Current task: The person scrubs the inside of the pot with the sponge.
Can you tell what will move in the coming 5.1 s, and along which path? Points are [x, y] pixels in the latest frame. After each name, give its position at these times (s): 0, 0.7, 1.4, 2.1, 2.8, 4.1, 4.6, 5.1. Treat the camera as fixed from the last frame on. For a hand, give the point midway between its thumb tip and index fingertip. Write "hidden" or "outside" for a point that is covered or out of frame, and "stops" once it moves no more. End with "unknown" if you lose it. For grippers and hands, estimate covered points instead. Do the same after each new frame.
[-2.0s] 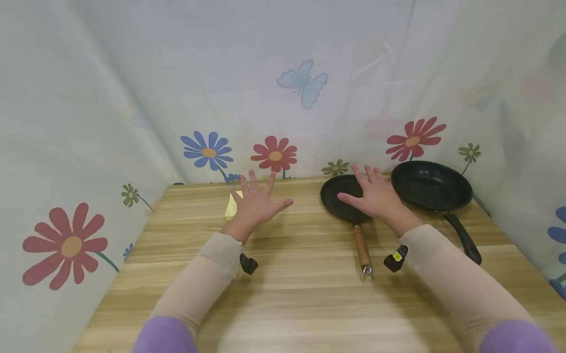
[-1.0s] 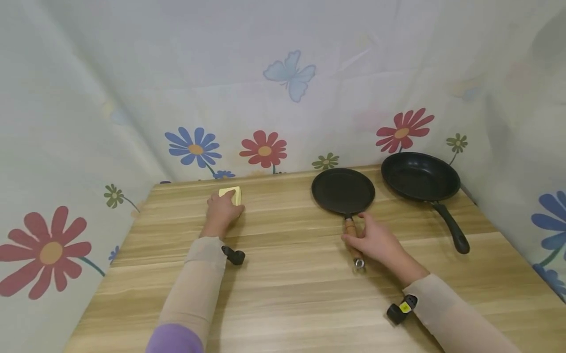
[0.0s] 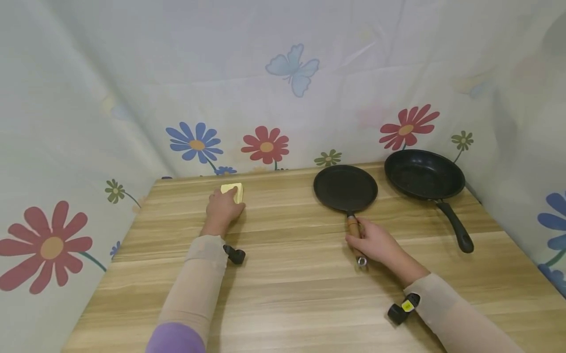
yellow sponge: [232, 192] [231, 193] [232, 193] [235, 195] [253, 188] [285, 190] [289, 190] [299, 196]
small black pan with wooden handle: [346, 188] [345, 189] [345, 189] [337, 190] [304, 198] [280, 207] [280, 206] [283, 204]
left hand: [236, 195] [236, 195] [236, 194] [236, 197] [254, 190] [282, 194] [288, 194] [298, 202]
right hand: [345, 225] [344, 222] [342, 225] [336, 228] [313, 231] [302, 244] stops

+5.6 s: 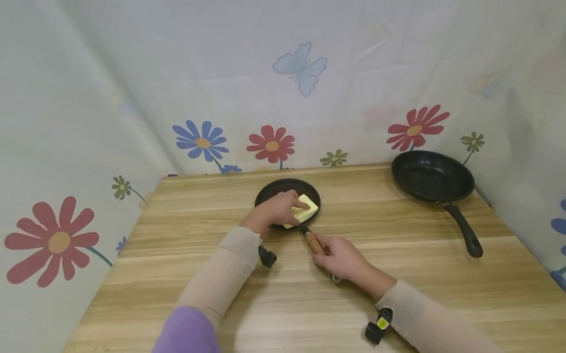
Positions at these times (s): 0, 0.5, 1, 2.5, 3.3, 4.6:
yellow sponge: [302, 210] [293, 216] [289, 216] [307, 200] [306, 196] [285, 189]
left hand: [299, 214] [287, 222] [282, 221] [301, 202] [299, 197] [278, 191]

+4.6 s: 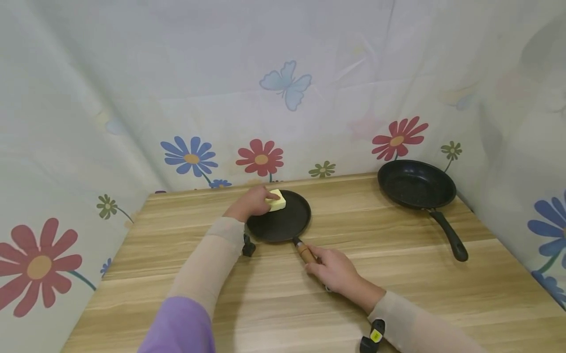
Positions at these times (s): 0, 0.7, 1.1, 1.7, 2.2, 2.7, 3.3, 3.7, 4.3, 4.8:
yellow sponge: [275, 200] [264, 209] [259, 213] [252, 217] [248, 219] [249, 220] [254, 227] [264, 231] [281, 231] [271, 230]
left hand: [268, 202] [257, 210] [253, 216] [246, 219] [243, 222] [245, 226] [251, 232] [261, 237] [277, 235] [266, 234]

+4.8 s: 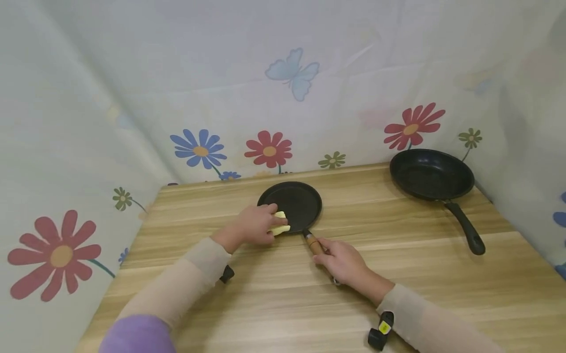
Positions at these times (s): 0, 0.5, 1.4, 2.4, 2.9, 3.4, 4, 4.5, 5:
yellow sponge: [279, 223] [261, 213] [267, 192] [294, 187] [315, 192] [323, 207] [298, 215] [302, 215] [313, 206]
small black pan with wooden handle: [289, 208] [289, 208] [289, 207] [297, 205] [299, 204] [306, 201] [300, 204] [295, 205] [295, 205]
left hand: [275, 227] [257, 216] [263, 196] [291, 191] [310, 195] [317, 210] [292, 217] [297, 217] [309, 208]

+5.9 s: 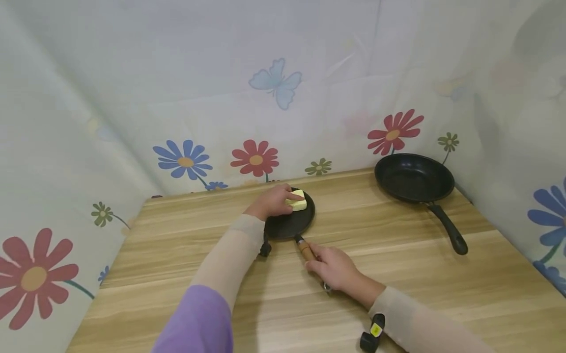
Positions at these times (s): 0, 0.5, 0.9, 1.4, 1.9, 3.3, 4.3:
yellow sponge: [297, 200] [284, 199] [281, 204] [274, 218] [284, 223] [271, 229] [285, 226]
left hand: [291, 202] [279, 201] [276, 207] [268, 219] [279, 225] [265, 232] [280, 228]

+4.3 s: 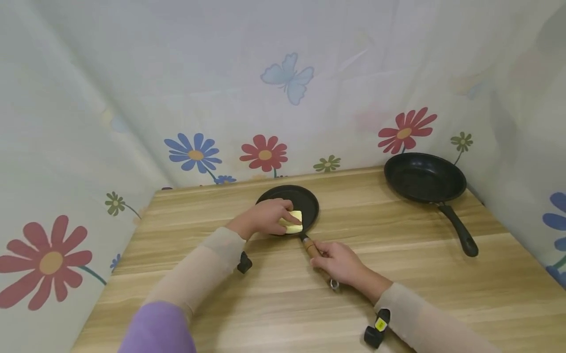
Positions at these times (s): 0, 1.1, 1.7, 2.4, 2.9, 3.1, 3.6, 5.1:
yellow sponge: [292, 222] [308, 203] [298, 195] [282, 195] [278, 196] [276, 196] [269, 201] [276, 192]
left hand: [288, 224] [302, 205] [292, 198] [276, 197] [270, 197] [269, 198] [262, 204] [270, 194]

